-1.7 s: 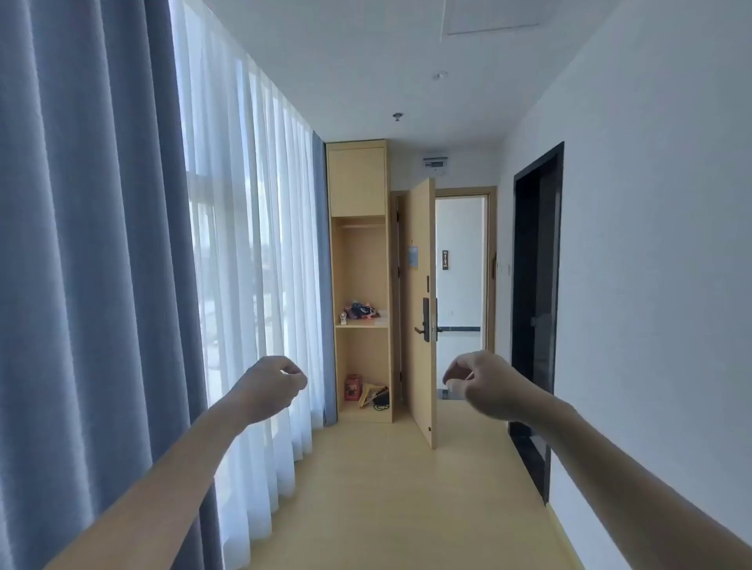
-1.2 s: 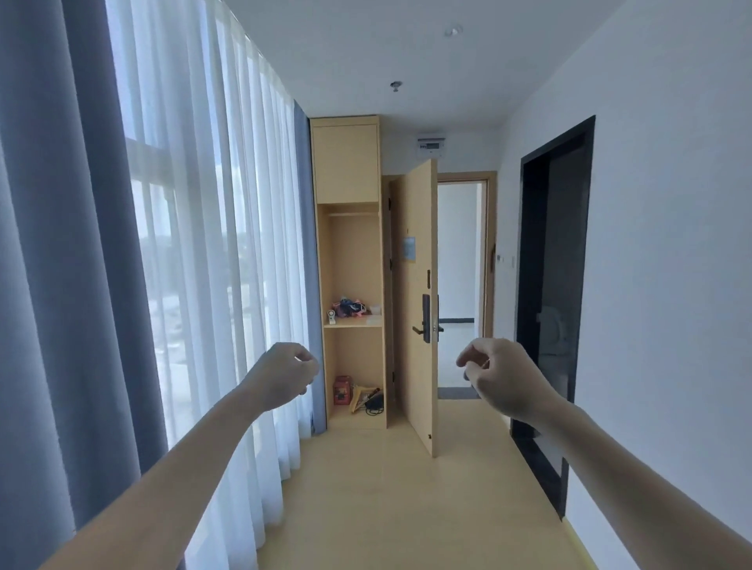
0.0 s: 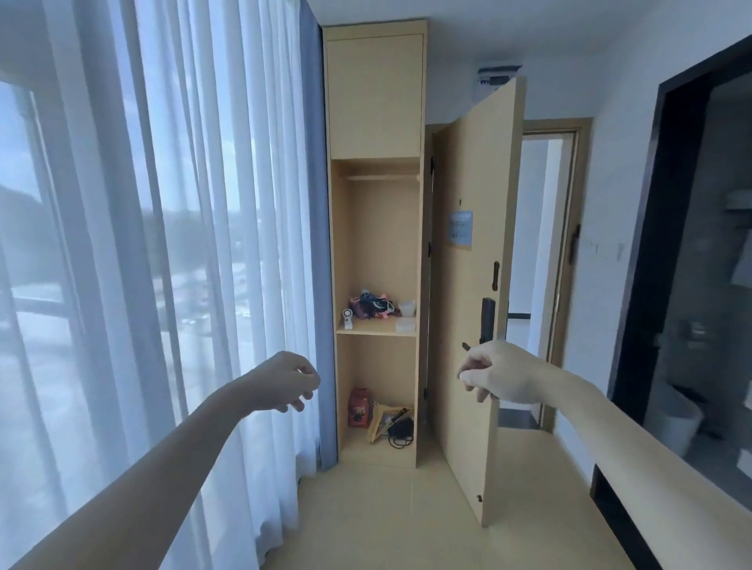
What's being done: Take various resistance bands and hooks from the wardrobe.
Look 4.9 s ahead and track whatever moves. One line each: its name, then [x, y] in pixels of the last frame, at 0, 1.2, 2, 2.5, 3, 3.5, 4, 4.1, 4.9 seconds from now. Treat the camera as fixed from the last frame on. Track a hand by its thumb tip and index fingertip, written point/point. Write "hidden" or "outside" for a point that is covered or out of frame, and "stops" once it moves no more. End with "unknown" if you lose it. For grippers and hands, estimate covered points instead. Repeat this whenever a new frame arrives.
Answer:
left hand: [309, 380]/[316, 388] [319, 288]/[323, 291] [336, 275]/[340, 276] [358, 283]/[362, 284] [367, 293]/[368, 294] [367, 300]/[367, 300] stops
right hand: [461, 374]/[459, 382] [361, 295]/[359, 298] [374, 278]/[371, 280] [394, 290]/[390, 291] [391, 289]/[388, 288] [388, 297]/[384, 296] [379, 297]/[379, 297] [379, 297]/[380, 297] [375, 293]/[374, 294]

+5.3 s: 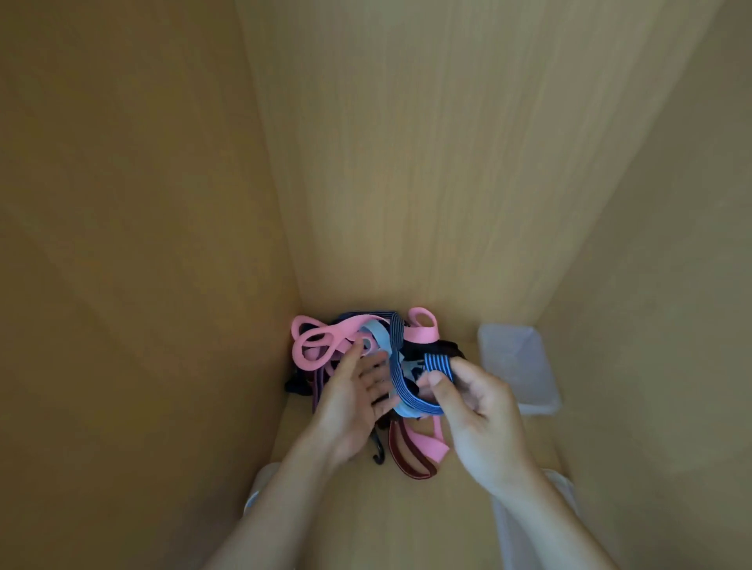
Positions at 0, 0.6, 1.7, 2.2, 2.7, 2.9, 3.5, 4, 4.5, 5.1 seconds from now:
blue striped elastic strap: [414, 394] [398, 393] [426, 394] [440, 426] [448, 435] [451, 436] [447, 471] [451, 478] [427, 491] [467, 437]
left hand: [363, 343]/[392, 355] [408, 309]/[425, 317] [334, 322]/[367, 330] [453, 378]/[460, 391] [438, 465]/[446, 479] [426, 470]/[433, 487] [465, 393]/[461, 372] [430, 386]/[446, 385] [437, 412]/[464, 406] [424, 490]/[419, 490]
right hand: [432, 375]/[419, 390] [459, 413]/[443, 408] [415, 390]/[395, 396] [456, 326]/[425, 359] [488, 333]/[459, 337] [501, 340]/[469, 341] [439, 400]/[426, 431] [445, 424]/[452, 456] [426, 458]/[422, 452] [534, 388]/[535, 401]

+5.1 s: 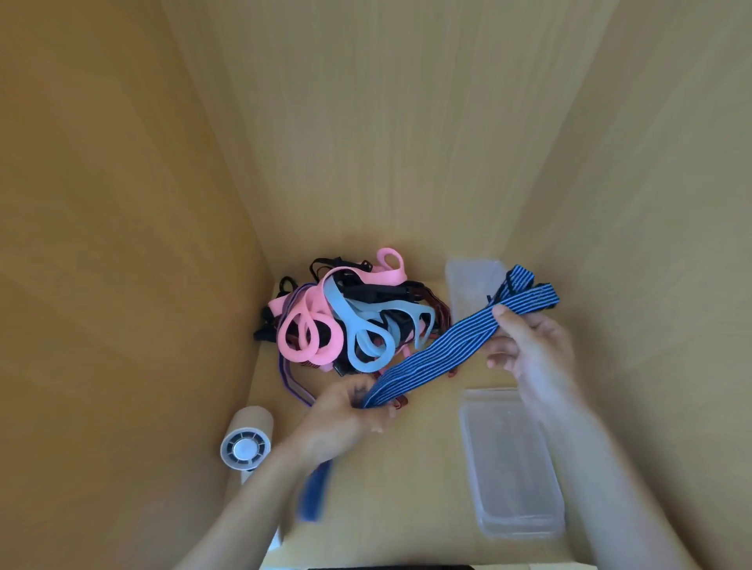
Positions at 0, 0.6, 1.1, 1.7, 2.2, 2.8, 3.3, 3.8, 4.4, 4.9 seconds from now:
blue striped elastic strap: [429, 362] [403, 492] [401, 477] [386, 441] [381, 453] [402, 447] [384, 469] [369, 465] stops
red striped elastic strap: [397, 402] [397, 402] [397, 402] [397, 402] [397, 402] [397, 402] [374, 386] [376, 308] [335, 236] [384, 182]
left hand: [391, 413]/[386, 413] [364, 477]/[381, 455] [366, 458]/[412, 423] [403, 464]/[371, 419] [340, 481]/[383, 445] [325, 520]/[383, 454] [337, 496]/[373, 434] [340, 441]/[358, 395] [336, 333]/[312, 291] [423, 331]/[403, 284]
right hand: [491, 310]/[491, 322] [413, 458]/[422, 484] [414, 459]/[437, 460] [395, 481]/[397, 491] [401, 481]/[404, 491] [430, 400]/[427, 432] [370, 402]/[390, 370] [393, 312]/[379, 306] [392, 226]/[381, 218] [444, 142]/[441, 131]

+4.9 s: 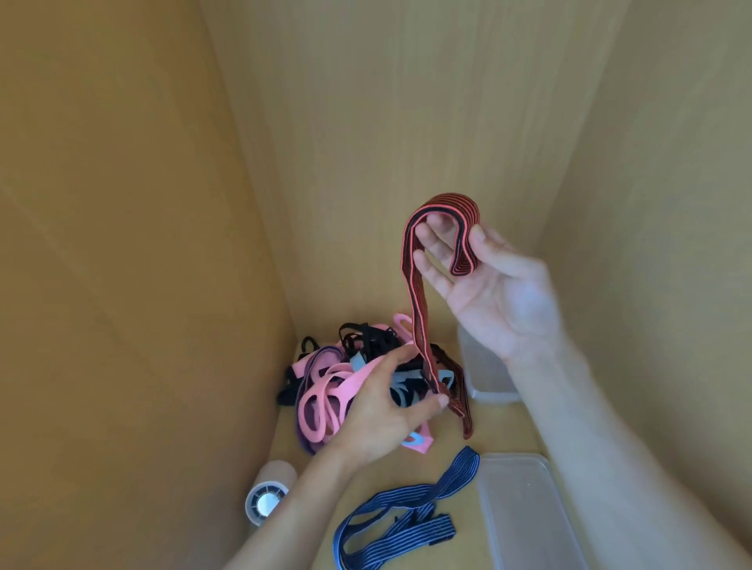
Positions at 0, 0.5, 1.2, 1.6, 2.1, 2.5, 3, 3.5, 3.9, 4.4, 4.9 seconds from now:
red striped elastic strap: [414, 270] [396, 292] [375, 416] [419, 484] [420, 515] [433, 504] [429, 524] [408, 515] stops
red striped elastic strap: [461, 397] [461, 397] [461, 397] [461, 397] [461, 397] [461, 397] [467, 385] [473, 377] [488, 344] [504, 319] [496, 322]
left hand: [443, 394]/[422, 349] [392, 370]/[407, 368] [401, 422]/[411, 429] [424, 512]/[421, 507] [386, 514]/[388, 500] [427, 559]/[407, 475] [392, 560]/[409, 500] [370, 523]/[397, 462] [435, 420]/[439, 390] [478, 400]/[471, 377] [474, 409]/[478, 415]
right hand: [458, 235]/[455, 228] [483, 275]/[472, 264] [423, 425]/[419, 429] [412, 462]/[423, 470] [427, 498]/[435, 510] [425, 491]/[445, 530] [462, 428]/[457, 424] [484, 405]/[472, 396] [511, 338]/[505, 326] [539, 279]/[546, 262] [566, 267]/[587, 247]

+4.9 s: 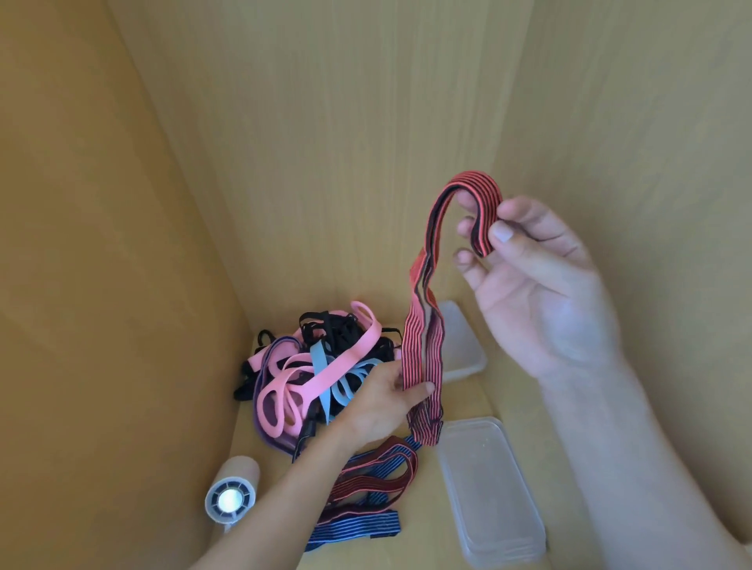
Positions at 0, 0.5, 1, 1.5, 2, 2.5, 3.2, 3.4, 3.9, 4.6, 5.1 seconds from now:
red striped elastic strap: [423, 294] [342, 351] [350, 394] [363, 442] [363, 483] [367, 471] [373, 484] [368, 488] [394, 466] [353, 496] [353, 496]
purple striped elastic strap: [261, 394] [261, 394] [261, 394] [261, 394] [261, 394] [261, 394] [261, 394] [261, 394] [261, 394] [259, 397] [263, 333]
left hand: [429, 384]/[432, 389] [339, 370]/[352, 362] [375, 421]/[389, 417] [381, 471]/[391, 477] [363, 497]/[361, 530] [340, 468]/[343, 450] [345, 524]/[342, 473] [352, 528]/[341, 467] [321, 545]/[308, 476] [253, 536]/[257, 490] [242, 495]/[248, 450]
right hand: [486, 236]/[498, 215] [427, 400]/[426, 371] [394, 450]/[363, 440] [352, 425]/[345, 431] [387, 391]/[388, 407] [402, 434]/[406, 443] [417, 458]/[435, 425] [409, 455]/[418, 428] [308, 457]/[295, 459] [289, 471]/[287, 462] [279, 339]/[267, 330]

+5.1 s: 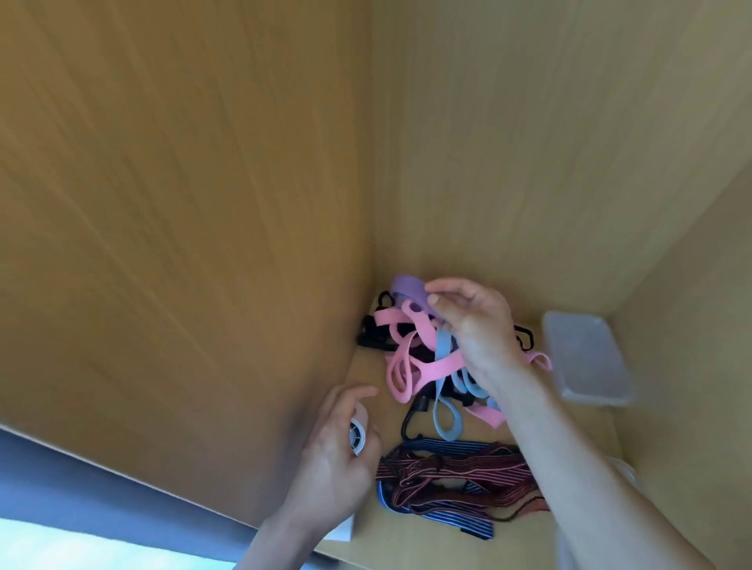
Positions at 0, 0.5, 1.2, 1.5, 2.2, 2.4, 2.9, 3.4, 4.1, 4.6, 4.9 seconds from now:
purple striped elastic strap: [409, 291] [426, 233] [459, 226] [451, 300] [464, 390] [485, 430] [518, 456] [493, 467] [487, 499] [493, 496] [483, 495]
left hand: [369, 431]/[382, 394] [397, 376]/[401, 348] [434, 328]/[446, 333] [456, 352]/[472, 349] [486, 391]/[499, 406] [509, 445]/[513, 450] [476, 469]/[477, 472] [436, 451]/[447, 448] [434, 497]/[446, 477] outside/[478, 470] [432, 529]/[458, 440]
right hand: [427, 301]/[423, 290] [481, 208]/[488, 186] [625, 253]/[650, 225] [510, 359]/[516, 344] [513, 423]/[509, 428] [521, 395]/[526, 379] [556, 442]/[576, 431] [538, 469]/[545, 459] [511, 508]/[524, 471] [501, 500]/[519, 475] [507, 500]/[522, 477]

